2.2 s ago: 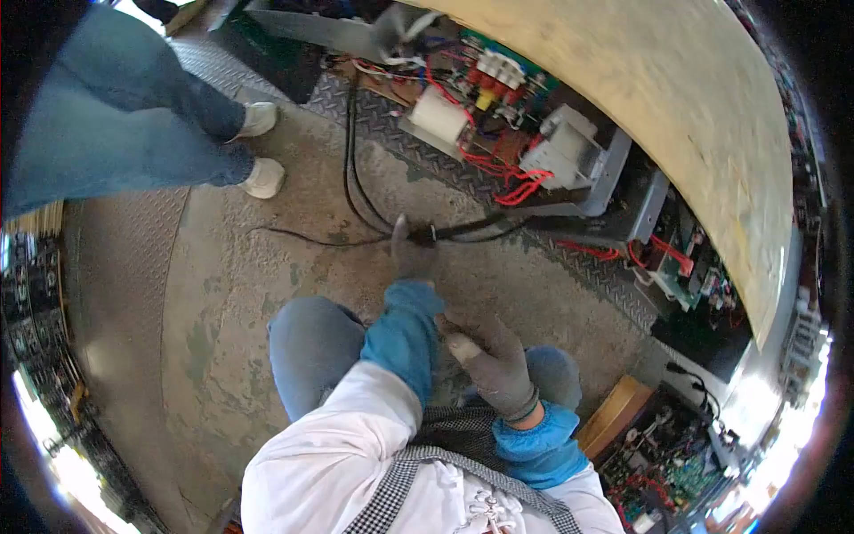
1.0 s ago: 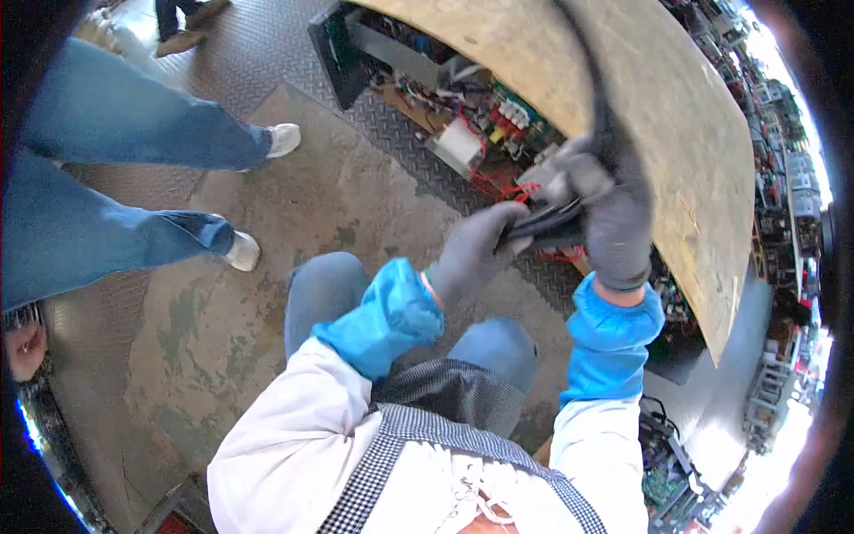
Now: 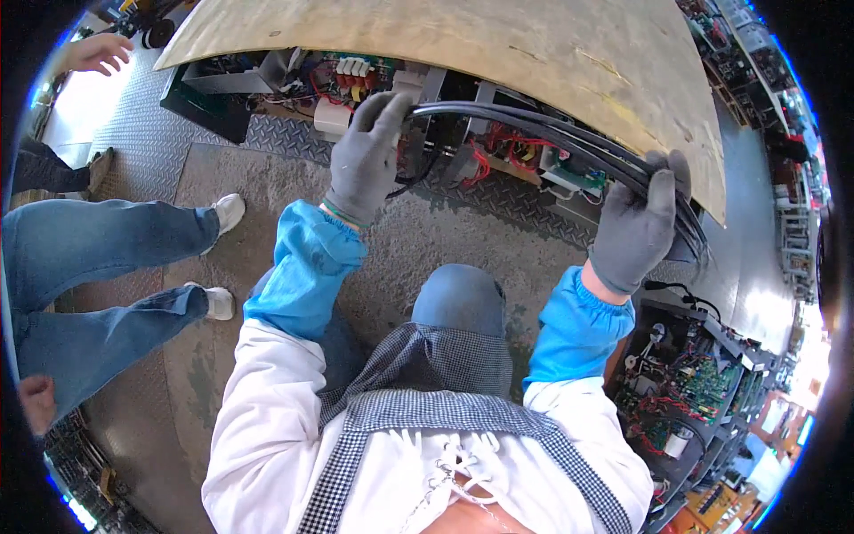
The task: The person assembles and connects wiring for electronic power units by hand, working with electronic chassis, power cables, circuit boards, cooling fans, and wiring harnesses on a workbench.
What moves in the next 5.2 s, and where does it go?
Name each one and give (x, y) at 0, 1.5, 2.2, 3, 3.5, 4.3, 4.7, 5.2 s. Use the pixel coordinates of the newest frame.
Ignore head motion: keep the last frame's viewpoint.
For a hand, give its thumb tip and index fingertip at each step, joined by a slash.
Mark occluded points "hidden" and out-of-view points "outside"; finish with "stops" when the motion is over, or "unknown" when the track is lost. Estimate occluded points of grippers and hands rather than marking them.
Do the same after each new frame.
black power cable bundle: (534, 124) (391, 60) (377, 77) (376, 70) (432, 181) (459, 168) (475, 48) (439, 25)
left hand: (391, 133)/(407, 95) (367, 102)/(366, 71) (366, 109)/(355, 83) (373, 90)/(373, 72) (340, 54)/(359, 56) (483, 115)/(510, 110) (466, 185)/(447, 139) (482, 168)/(456, 142)
right hand: (650, 178)/(665, 163) (455, 128)/(458, 103) (441, 145)/(445, 121) (446, 123)/(449, 87) (440, 193)/(443, 163) (523, 82)/(505, 78) outside (544, 5)/outside

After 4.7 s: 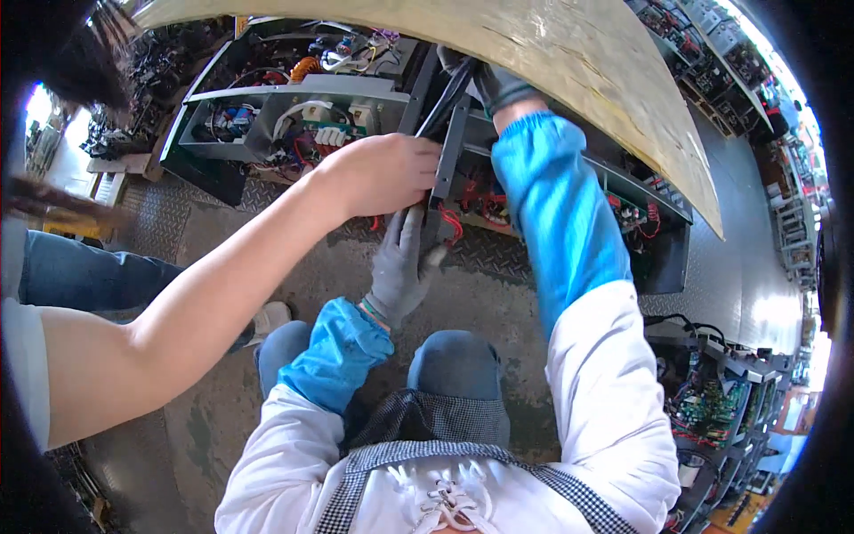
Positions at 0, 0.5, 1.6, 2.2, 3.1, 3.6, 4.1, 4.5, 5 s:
black power cable bundle: (440, 109) (408, 88) hidden hidden hidden hidden hidden hidden hidden
left hand: (442, 247)/(418, 205) (457, 229)/(433, 205) (451, 238)/(432, 221) (448, 246)/(437, 234) (438, 237)/(409, 198) (400, 366)/(400, 336) (421, 445)/(405, 392) (558, 345)/(532, 304) (556, 239)/(549, 239)
right hand: (503, 33)/(485, 19) (509, 53)/(486, 34) unknown

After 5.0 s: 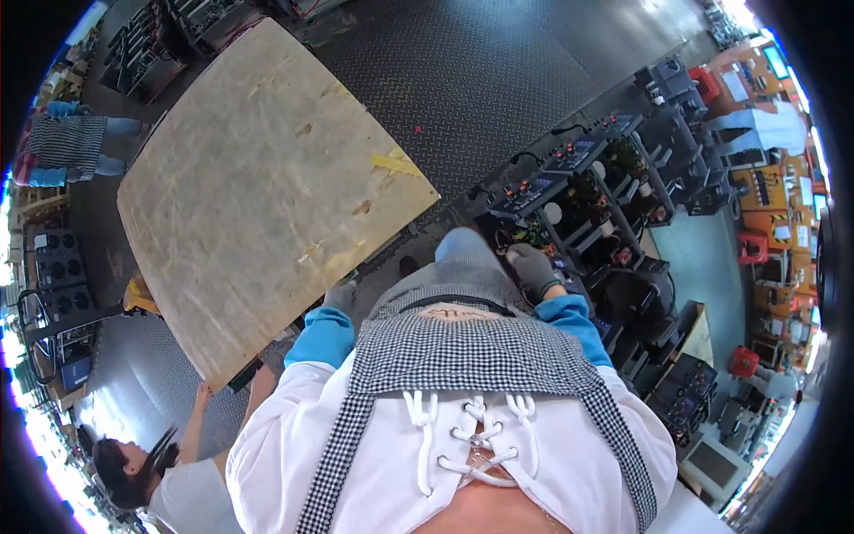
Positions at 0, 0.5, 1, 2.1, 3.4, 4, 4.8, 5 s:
left hand: (352, 289)/(353, 286) (352, 286)/(353, 285) (416, 193)/(411, 204) (377, 107)/(373, 119) outside (316, 14)/(320, 22) (189, 46)/(191, 54) (199, 60)/(203, 64)
right hand: (509, 257)/(507, 252) (456, 165)/(451, 161) (477, 118)/(477, 123) (474, 73)/(475, 78) outside outside (203, 19)/(205, 22) (184, 34)/(186, 38)

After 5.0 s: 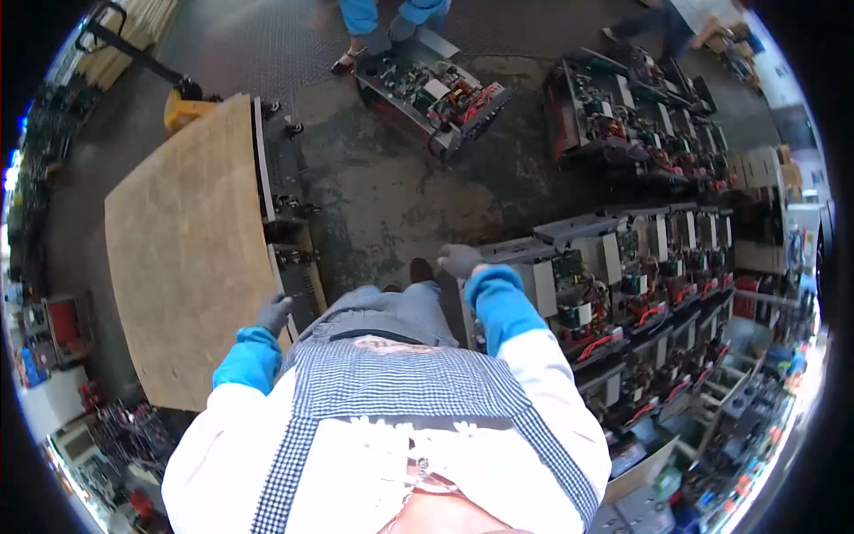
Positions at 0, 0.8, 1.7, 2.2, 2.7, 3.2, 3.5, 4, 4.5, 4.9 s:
grey open power unit chassis with fans: (430, 93) (432, 102) (414, 94) (383, 69) (331, 108) (235, 157) (234, 157) (233, 166) (231, 157) (235, 132)
left hand: (289, 302)/(290, 300) (313, 228)/(312, 234) (353, 172)/(346, 177) (392, 112)/(393, 107) (274, 172)/(281, 143) (191, 223)/(192, 196) (181, 220)/(176, 204) (424, 372)/(423, 375) (478, 421)/(476, 418) (449, 477)/(447, 472)
right hand: (440, 257)/(442, 251) (476, 116)/(470, 107) (432, 115)/(434, 116) (416, 120)/(414, 113) (318, 162)/(300, 153) (221, 218)/(216, 204) (204, 203)/(204, 201) (197, 190)/(192, 188) (220, 162)/(210, 142) (266, 134)/(263, 121)

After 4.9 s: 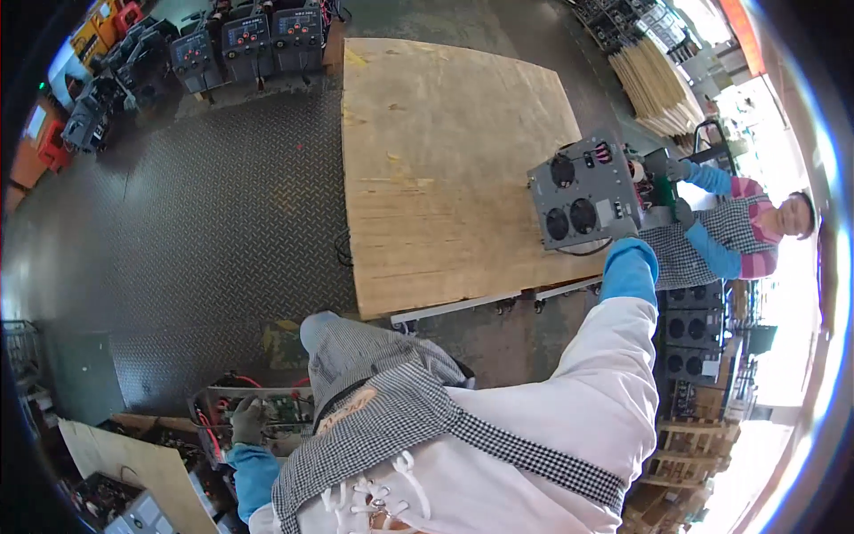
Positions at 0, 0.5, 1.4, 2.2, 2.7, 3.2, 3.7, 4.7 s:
grey open power unit chassis with fans: (598, 191) (604, 203) (604, 203) (604, 203) (599, 198) (605, 233) (582, 248) (584, 159)
left hand: (249, 398)/(251, 394) (169, 170)/(168, 168) (325, 52)/(327, 54) (369, 89)/(371, 95) (397, 99)/(409, 100) (396, 103)/(404, 104) (390, 96)/(399, 99) (397, 99)/(408, 100)
right hand: (610, 220)/(614, 217) (502, 205)/(507, 203) (538, 143)/(547, 151) (515, 126)/(530, 139) (596, 152)/(612, 153) (623, 206)/(631, 207) (619, 227)/(615, 230) (576, 102)/(583, 100)

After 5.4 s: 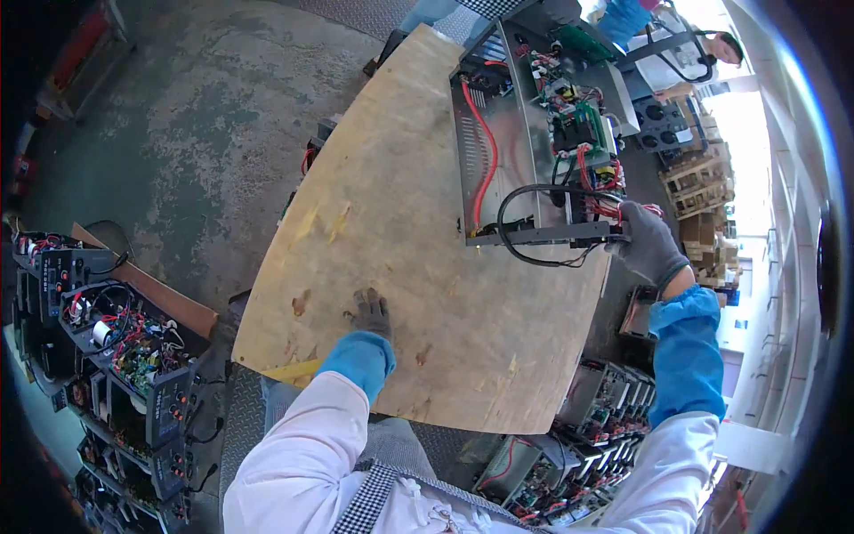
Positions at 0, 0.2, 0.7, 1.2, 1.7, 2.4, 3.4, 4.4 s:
grey open power unit chassis with fans: (536, 140) (546, 141) (541, 138) (484, 93) (451, 125) (354, 121) (376, 115) (435, 113)
left hand: (384, 319)/(382, 298) (384, 318)/(382, 298) (364, 321)/(359, 296) (372, 324)/(376, 305) (360, 338)/(363, 327) (343, 301)/(349, 280) unknown
right hand: (613, 248)/(622, 214) (610, 247)/(619, 217) (515, 176)/(518, 156) (357, 117)/(362, 112) (298, 141)/(302, 133) (369, 142)/(379, 100) (393, 135)/(396, 106) (497, 159)/(498, 143)

